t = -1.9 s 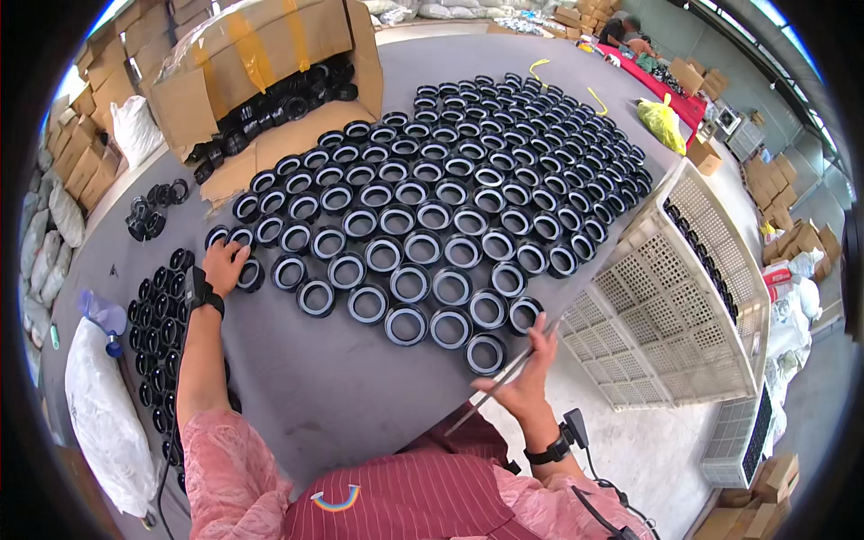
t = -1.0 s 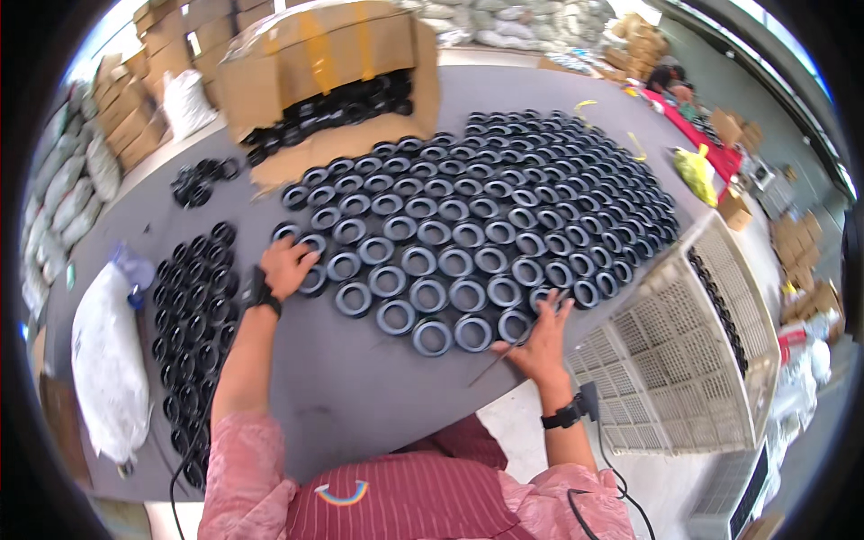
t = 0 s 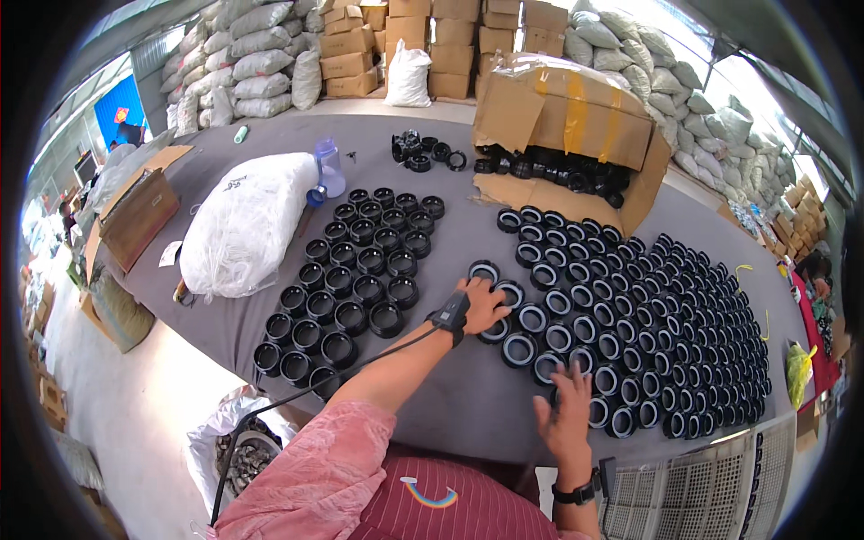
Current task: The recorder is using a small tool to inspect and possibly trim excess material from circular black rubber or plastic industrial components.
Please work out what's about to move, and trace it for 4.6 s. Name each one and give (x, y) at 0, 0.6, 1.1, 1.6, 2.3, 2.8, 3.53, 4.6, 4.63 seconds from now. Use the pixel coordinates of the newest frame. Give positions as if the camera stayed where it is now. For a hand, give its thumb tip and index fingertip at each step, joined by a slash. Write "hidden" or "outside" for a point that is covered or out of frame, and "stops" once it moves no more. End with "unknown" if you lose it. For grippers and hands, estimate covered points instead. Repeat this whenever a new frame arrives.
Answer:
long thin metal file: (556, 402) (549, 379) (553, 422) (538, 430) (525, 411) (517, 432) (543, 434) (525, 432) (525, 432)
black plastic ring: (493, 327) (479, 367) (455, 349) (443, 408) (445, 409) (444, 408) (382, 359) (377, 353) (377, 353)
black plastic ring: (518, 350) (518, 350) (518, 350) (518, 350) (518, 350) (518, 350) (518, 350) (449, 419) (449, 419)
black plastic ring: (548, 369) (550, 369) (517, 364) stops
black plastic ring: (508, 294) (496, 336) stops
black plastic ring: (483, 274) (471, 309) stops
left hand: (505, 311)/(500, 300) (482, 346)/(490, 325) (450, 366)/(449, 325) (436, 438)/(437, 400) (439, 436)/(437, 421) (434, 432)/(434, 415) (392, 381)/(398, 347) (434, 443)/(436, 427) (435, 443)/(436, 428)
right hand: (539, 401)/(558, 373) (534, 377)/(545, 355) (512, 413)/(505, 414) (483, 422)/(481, 423) (472, 407)/(474, 408) (449, 417)/(449, 415) (502, 421)/(498, 420) (464, 426)/(465, 425) (464, 427)/(465, 425)

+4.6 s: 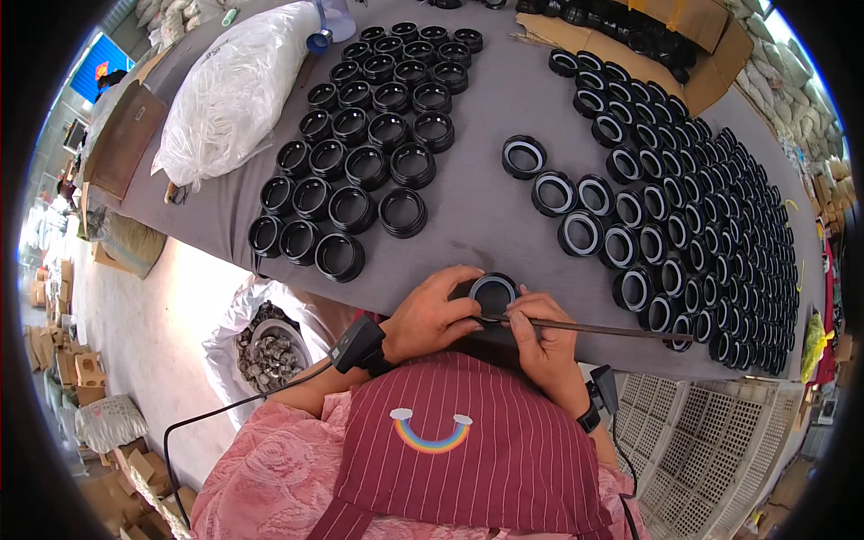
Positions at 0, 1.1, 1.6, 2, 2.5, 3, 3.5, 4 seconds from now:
long thin metal file: (590, 328) (598, 320) (545, 329) (576, 309) (615, 322) (627, 270) (615, 310) (608, 308)
black plastic ring: (493, 298) (495, 297) (491, 295) (485, 302) (385, 263) stops
black plastic ring: (581, 234) (581, 234) (581, 234) (581, 234) (581, 234) (562, 251) (511, 293) (512, 293)
left hand: (474, 330)/(476, 310) (475, 327)/(474, 309) (477, 324)/(482, 279) (478, 328)/(481, 268) (415, 284)/(426, 242) (497, 318)/(511, 270) (492, 325)/(499, 301) (493, 322)/(496, 307)
right hand: (515, 313)/(515, 311) (520, 311)/(522, 309) (503, 306)/(502, 300) (513, 304)/(506, 303) (564, 304)/(553, 303) (565, 255)/(568, 257) (550, 299)/(542, 304) (541, 304)/(540, 309)

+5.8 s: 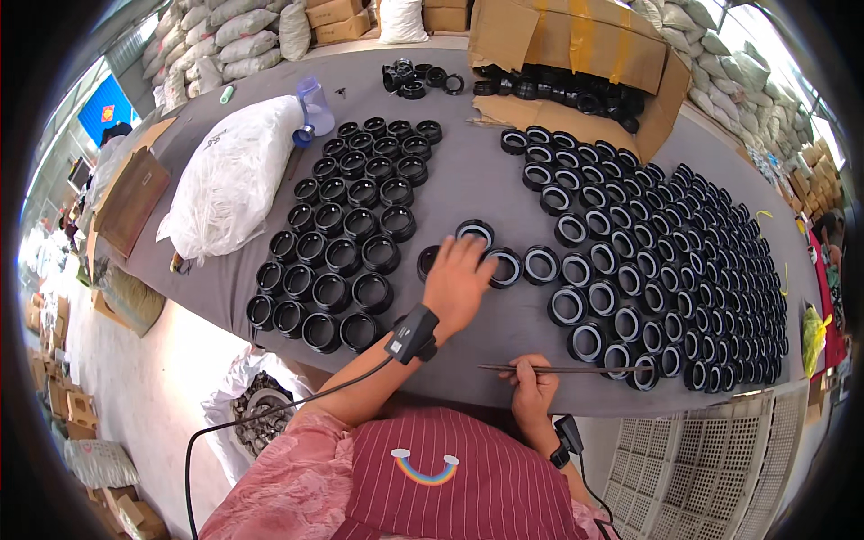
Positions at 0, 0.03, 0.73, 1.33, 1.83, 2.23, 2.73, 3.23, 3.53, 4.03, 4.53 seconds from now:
long thin metal file: (567, 369) (568, 368) (563, 387) (564, 393) (585, 373) (575, 381) (575, 385) (571, 384) (576, 381) (585, 396) (588, 383)
black plastic ring: (501, 267) (501, 267) (488, 363) (486, 363) (458, 323) (447, 318) (431, 233) stops
left hand: (480, 283)/(485, 264) (495, 286)/(498, 267) (464, 385)/(471, 369) (467, 383)/(470, 371) (443, 324)/(436, 328) (457, 339)/(452, 325) (451, 263)/(454, 245) (445, 332)/(459, 302) (403, 339)/(417, 312) (483, 373)/(486, 337) (482, 271)/(480, 247)
right hand: (521, 361)/(511, 364) (521, 362)/(511, 364) (502, 376)/(502, 377) (507, 359)/(508, 360) (552, 359)/(542, 362) (531, 372)/(523, 375) (527, 378)/(520, 377) (532, 377)/(525, 377) (532, 374)/(525, 376) (535, 385)/(530, 377) (536, 375)/(530, 370)

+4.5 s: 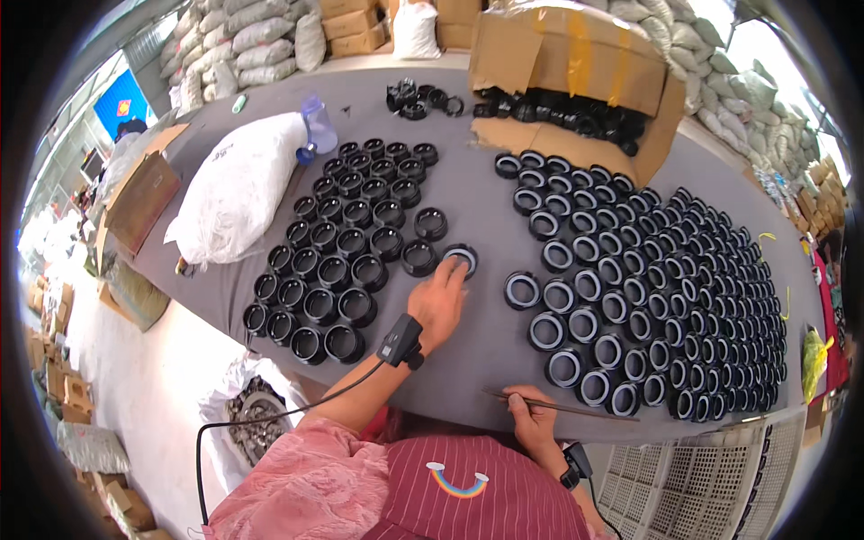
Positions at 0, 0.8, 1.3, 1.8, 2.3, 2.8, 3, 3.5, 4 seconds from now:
long thin metal file: (563, 408) (565, 425) (569, 406) (556, 429) (597, 417) (576, 421) (577, 425) (585, 426) (566, 422)
black plastic ring: (459, 261) (487, 390) (489, 390) (487, 387) (483, 350) (469, 306) (481, 281) (477, 260) (477, 260)
black plastic ring: (522, 290) (522, 290) (522, 290) (522, 290) (522, 290) (522, 290) (522, 290) (519, 301) (485, 394)
left hand: (465, 294)/(463, 271) (464, 412)/(474, 393) (472, 411)/(473, 398) (472, 411)/(474, 399) (465, 353)/(460, 353) (475, 342)/(471, 322) (478, 304)/(478, 275) (515, 320)/(530, 270) (464, 420)/(478, 400)
right hand: (511, 397)/(506, 392) (517, 410)/(516, 406) (502, 405)/(503, 408) (503, 389)/(504, 388) (559, 398)/(550, 399) (529, 409)/(523, 410) (527, 413)/(524, 412) (530, 415)/(525, 414) (512, 411)/(508, 411)

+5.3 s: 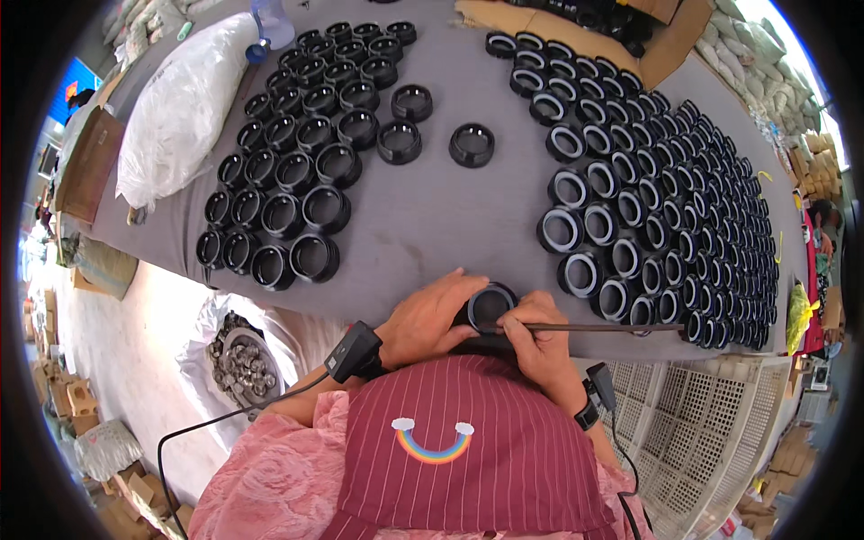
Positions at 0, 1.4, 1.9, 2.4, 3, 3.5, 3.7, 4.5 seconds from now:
long thin metal file: (591, 327) (587, 345) (595, 347) (614, 327) (606, 328) (607, 349) (617, 369) (597, 324)
black plastic ring: (491, 308) (485, 175) stops
black plastic ring: (560, 229) (506, 299) (508, 303) (509, 304) (506, 299) (437, 233) (436, 224) (425, 200)
black plastic ring: (579, 274) (579, 274) (579, 274) (579, 274) (579, 274) (579, 274) (582, 273) (503, 294)
left hand: (473, 337)/(482, 286) (474, 328)/(489, 314) (482, 327)/(493, 310) (481, 326)/(491, 311) (485, 319)/(484, 307) (408, 238)/(398, 237) (437, 260)/(437, 238) (483, 325)/(490, 304)
right hand: (508, 321)/(507, 326) (553, 331)/(546, 331) (526, 321)/(522, 325) (534, 320)/(537, 325) (560, 308)/(554, 309) (573, 329)/(563, 327) (592, 323)/(590, 314) (534, 310)/(524, 311)

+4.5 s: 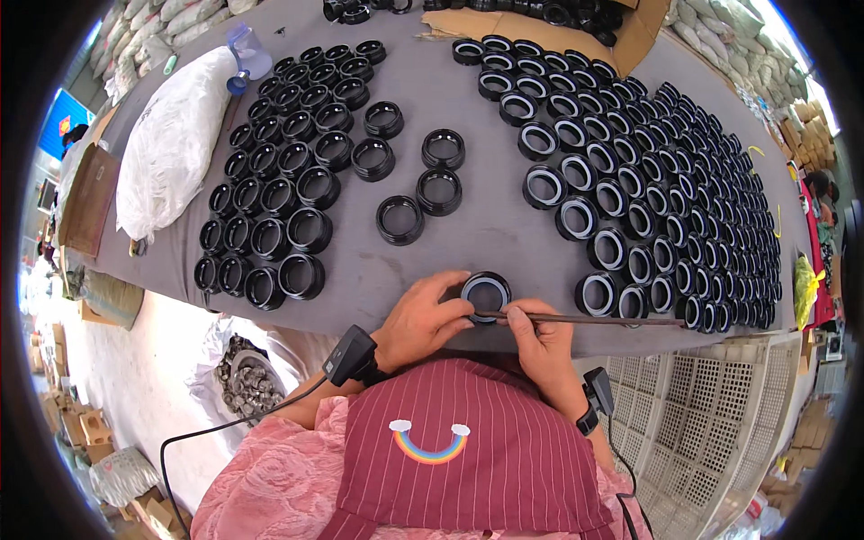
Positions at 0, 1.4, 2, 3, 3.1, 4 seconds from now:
long thin metal file: (581, 319) (596, 339) (585, 340) (583, 345) (587, 347) (574, 360)
black plastic ring: (443, 150) (443, 150) (443, 150) (443, 150) (443, 150) (440, 86)
black plastic ring: (437, 190) (437, 190) (437, 190) (437, 190) (437, 190) (442, 91)
black plastic ring: (486, 297) (445, 262) (420, 240) stops
left hand: (467, 329)/(471, 308) (443, 264)/(425, 246) (440, 193)/(427, 136) (423, 163)/(425, 115) (423, 162)/(438, 122) (437, 123)/(433, 96)
right hand: (514, 310)/(505, 312) (544, 326)/(536, 326) (530, 331)/(525, 329) (521, 334)/(520, 332) (521, 334)/(520, 333) (522, 341)/(522, 336)

